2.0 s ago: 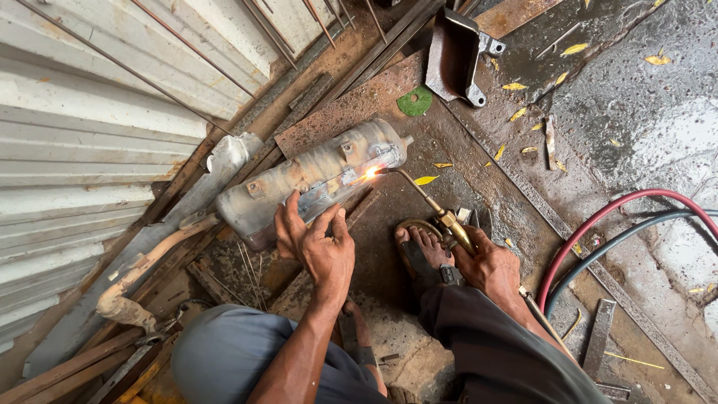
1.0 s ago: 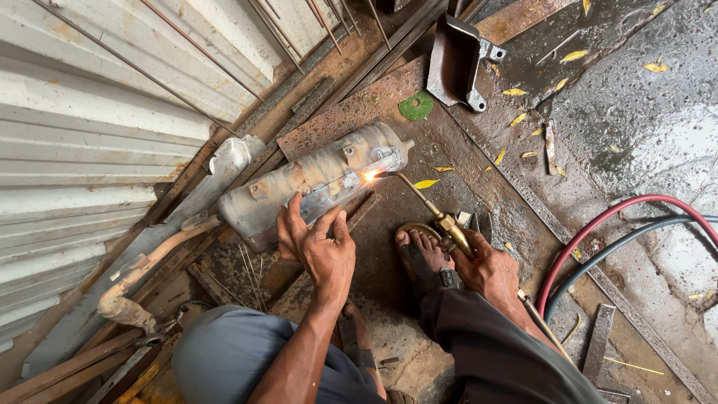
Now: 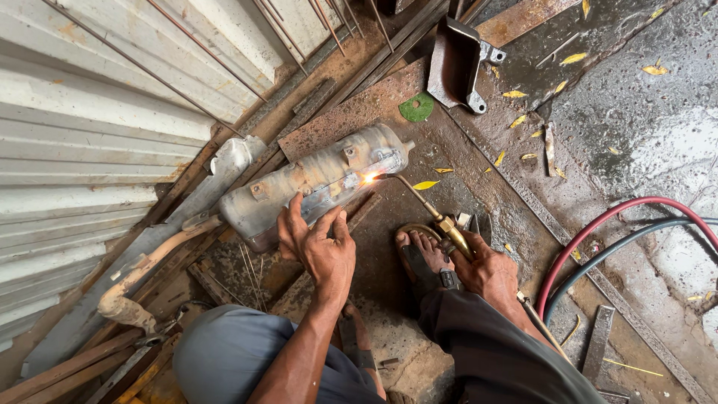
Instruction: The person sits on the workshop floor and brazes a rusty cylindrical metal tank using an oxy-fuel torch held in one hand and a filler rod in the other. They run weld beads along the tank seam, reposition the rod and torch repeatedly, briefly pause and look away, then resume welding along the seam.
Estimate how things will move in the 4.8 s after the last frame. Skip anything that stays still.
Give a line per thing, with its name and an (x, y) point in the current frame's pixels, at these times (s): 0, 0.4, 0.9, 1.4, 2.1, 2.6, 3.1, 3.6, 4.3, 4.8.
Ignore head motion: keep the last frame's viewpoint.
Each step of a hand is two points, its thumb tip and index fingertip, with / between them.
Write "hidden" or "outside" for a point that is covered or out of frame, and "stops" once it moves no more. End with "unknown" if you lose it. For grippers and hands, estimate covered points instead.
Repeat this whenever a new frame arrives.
brass oxy-fuel torch: (449, 227) (448, 226) (447, 227) (446, 227) (446, 225) (445, 227) (445, 226) (445, 226) (467, 224) (454, 228)
right hand: (450, 250)/(461, 233) (449, 250)/(462, 233) (448, 250)/(461, 233) (450, 250)/(461, 234) (449, 249)/(463, 232) (446, 248)/(458, 231) (447, 249)/(459, 231) (446, 250)/(459, 232) (466, 250)/(481, 237) (455, 252)/(471, 251)

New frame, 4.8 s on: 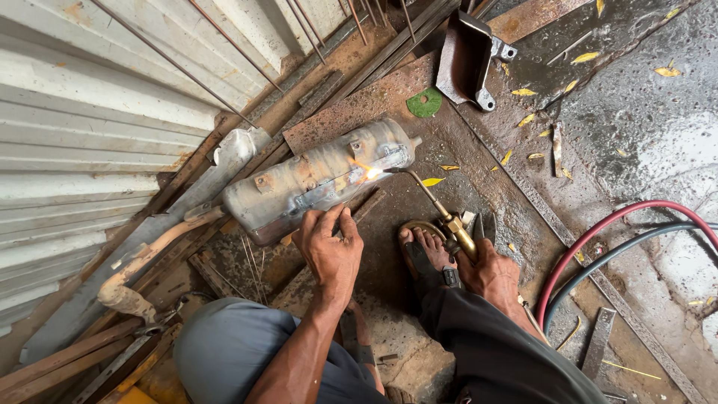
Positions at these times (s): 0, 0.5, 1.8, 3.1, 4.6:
right hand: (457, 251)/(473, 251) (453, 253)/(469, 254) (449, 252)/(460, 230) stops

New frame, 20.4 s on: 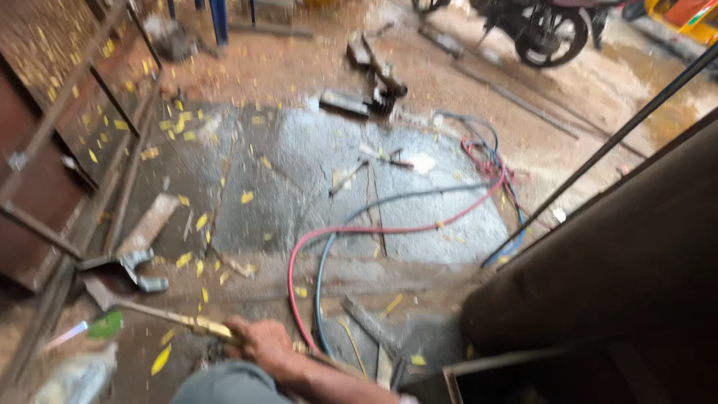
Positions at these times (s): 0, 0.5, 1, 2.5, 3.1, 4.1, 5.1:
brass oxy-fuel torch: (204, 325) (188, 364) (212, 351) (204, 381) (199, 395) (193, 397) (190, 401)
right hand: (221, 346)/(218, 319) (209, 382)/(207, 352) (227, 373)/(226, 348) (204, 398)/(210, 382) outside/(204, 392) outside/(203, 389) outside/(200, 389)

